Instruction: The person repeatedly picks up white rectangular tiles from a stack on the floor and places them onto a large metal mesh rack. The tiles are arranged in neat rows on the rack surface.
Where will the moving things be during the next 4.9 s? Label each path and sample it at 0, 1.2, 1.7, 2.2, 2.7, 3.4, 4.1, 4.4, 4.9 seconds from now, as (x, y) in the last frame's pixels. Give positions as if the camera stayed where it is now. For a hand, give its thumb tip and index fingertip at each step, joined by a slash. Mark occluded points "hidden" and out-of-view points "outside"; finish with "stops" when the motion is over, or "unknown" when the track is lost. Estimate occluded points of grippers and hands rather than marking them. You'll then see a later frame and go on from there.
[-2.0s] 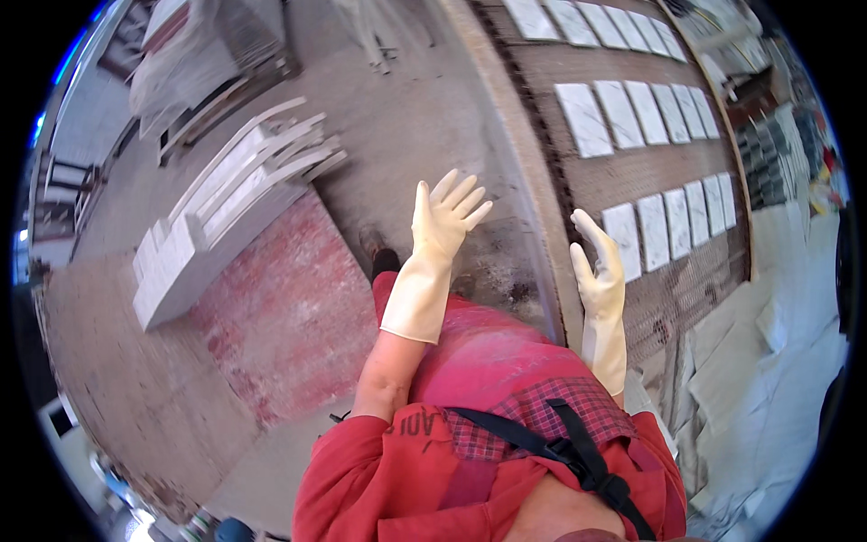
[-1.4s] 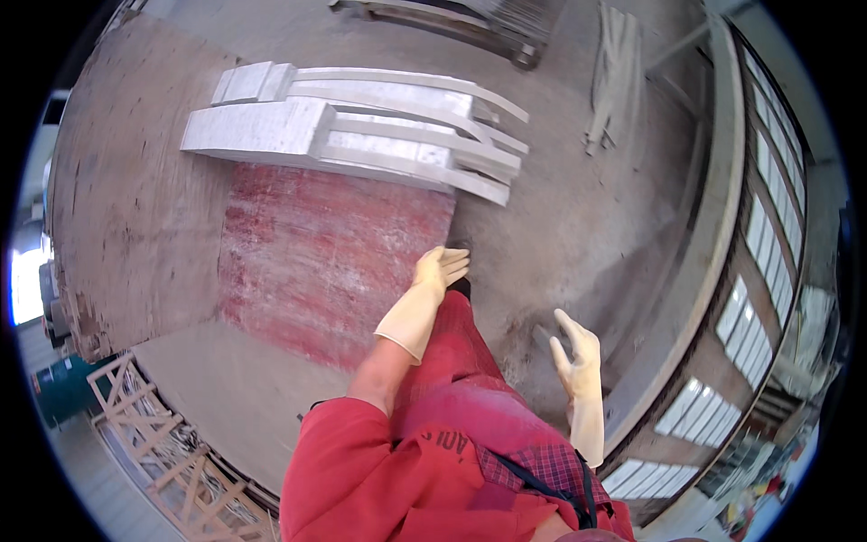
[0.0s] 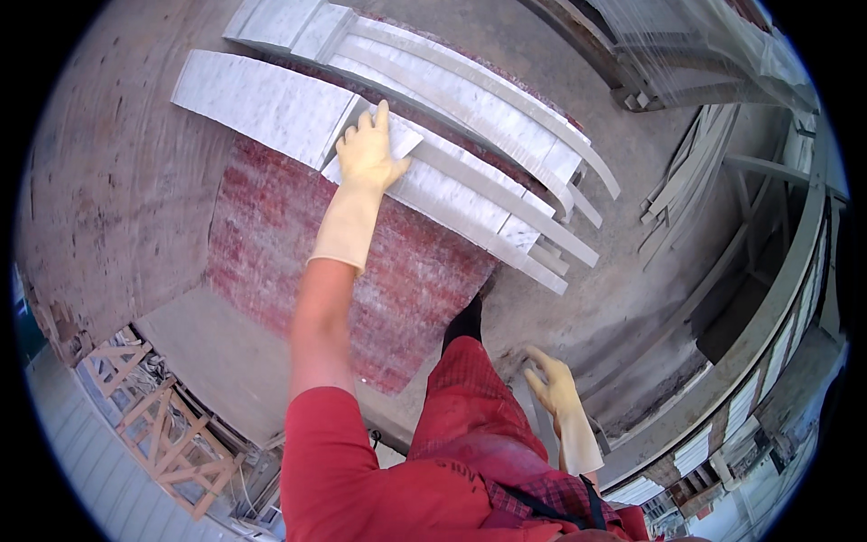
stack of white marble tiles: (377, 146) (560, 481) (573, 535) outside outside (554, 541) (559, 533) (561, 537) (559, 541)
left hand: (402, 160)/(381, 103) (562, 471)/(575, 427) (585, 527)/(593, 496) (607, 481)/(614, 458) (627, 468)/(632, 440) (623, 470)/(630, 447) (623, 465)/(630, 444) stops
right hand: (527, 374)/(531, 350) (556, 495)/(575, 456) outside/(582, 518) outside/(559, 528) outside/(557, 525) outside/(555, 527) (539, 525)/(571, 528) (541, 532)/(573, 531) (551, 517)/(581, 517)

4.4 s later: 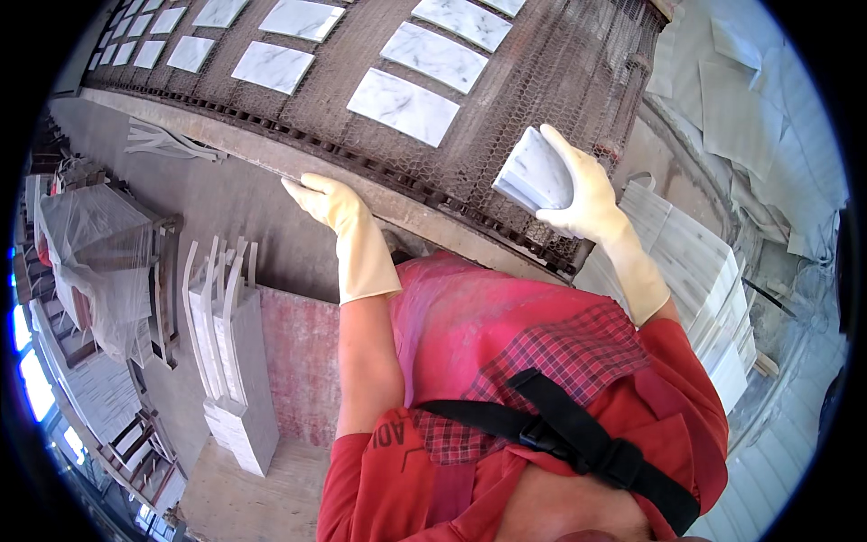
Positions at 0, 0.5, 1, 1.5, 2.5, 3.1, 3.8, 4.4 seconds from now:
right hand: (545, 211)/(544, 127) (551, 160)/(544, 94) (550, 162)/(540, 94) (567, 121)/(566, 61) (573, 85)/(580, 36) (574, 94)/(582, 55) (562, 115)/(569, 76) (580, 83)/(579, 41)

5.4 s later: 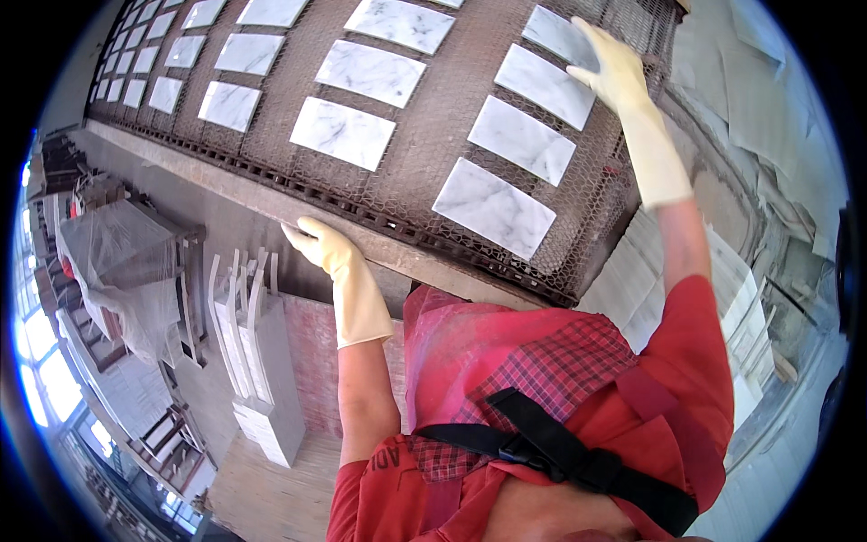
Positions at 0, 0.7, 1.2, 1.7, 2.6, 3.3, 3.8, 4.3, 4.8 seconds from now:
stack of white marble tiles: (493, 207) (481, 197) stops
left hand: (298, 217)/(283, 223) (303, 216)/(287, 223) (301, 225)/(285, 232) (298, 237)/(282, 241) (308, 228)/(291, 236) (324, 211)/(306, 216) stops
right hand: (565, 69)/(568, 21) (486, 234)/(481, 153) (578, 34)/outside (574, 22)/outside (595, 41)/(601, 3) (486, 220)/(484, 140) (484, 214)/(481, 134) (479, 211)/(474, 131) (477, 206)/(476, 124)

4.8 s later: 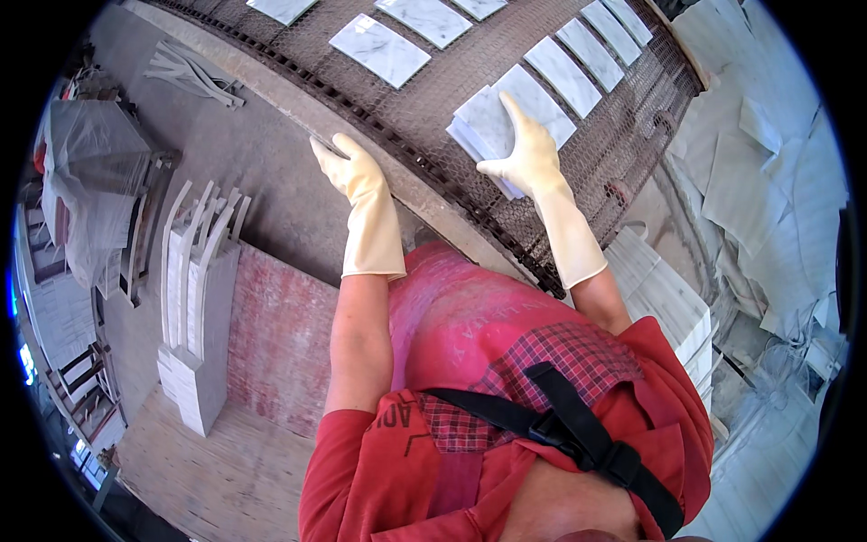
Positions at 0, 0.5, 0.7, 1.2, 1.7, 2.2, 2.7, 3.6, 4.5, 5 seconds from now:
white marble tile: (489, 125) (603, 196) (604, 219) (574, 229) (571, 231) (580, 236) (580, 236) (580, 236) (580, 236) (564, 228)
right hand: (483, 168)/(506, 95) (584, 222)/(619, 165) (587, 250)/(620, 195) (562, 259)/(587, 203) (558, 259)/(581, 204) (587, 230)/(614, 179) (585, 217)/(606, 168) (612, 181)/(629, 140) (600, 241)/(621, 222) (558, 265)/(576, 223)

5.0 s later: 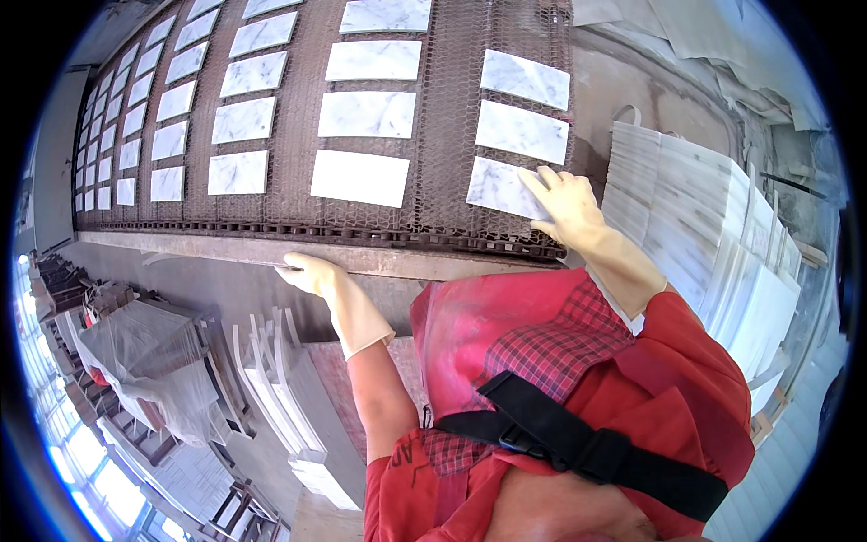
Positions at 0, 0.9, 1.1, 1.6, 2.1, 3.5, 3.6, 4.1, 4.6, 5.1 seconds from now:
stack of white marble tiles: hidden hidden hidden hidden hidden (302, 467) (302, 467) (307, 463) (306, 463) (303, 444)
left hand: (284, 255)/(276, 263) (291, 255)/(282, 265) (292, 254)/(283, 260) (295, 251)/(284, 257) (296, 253)/(286, 259) (319, 436)/(318, 447) (310, 448)/(306, 460) (307, 454)/(301, 458) (307, 452)/(303, 463) (302, 436)/(304, 434)
right hand: (537, 221)/(522, 172) (395, 213)/(370, 167) (391, 204)/(364, 162) (393, 193)/(366, 152) (565, 79)/(571, 41) (266, 392)/(254, 395) (270, 394)/(260, 395) (289, 380)/(283, 373) (291, 365)/(287, 353) (298, 379)/(295, 365)

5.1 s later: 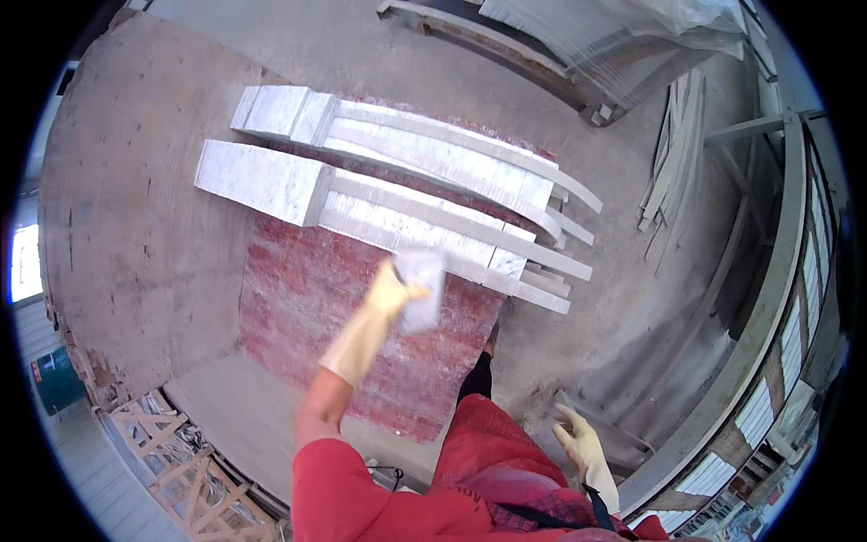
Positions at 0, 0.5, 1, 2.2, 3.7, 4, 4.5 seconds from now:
stack of white marble tiles: (419, 290) (582, 471) outside outside outside outside outside
left hand: (430, 287)/(418, 262) (579, 461)/(579, 424) (609, 519)/(624, 504) (631, 536)/(634, 525) outside/(608, 532) outside/(608, 532) outside/(601, 530)
right hand: (553, 428)/(559, 406) (575, 490)/(586, 447) outside/(621, 536) outside (627, 539)/(654, 536) stops

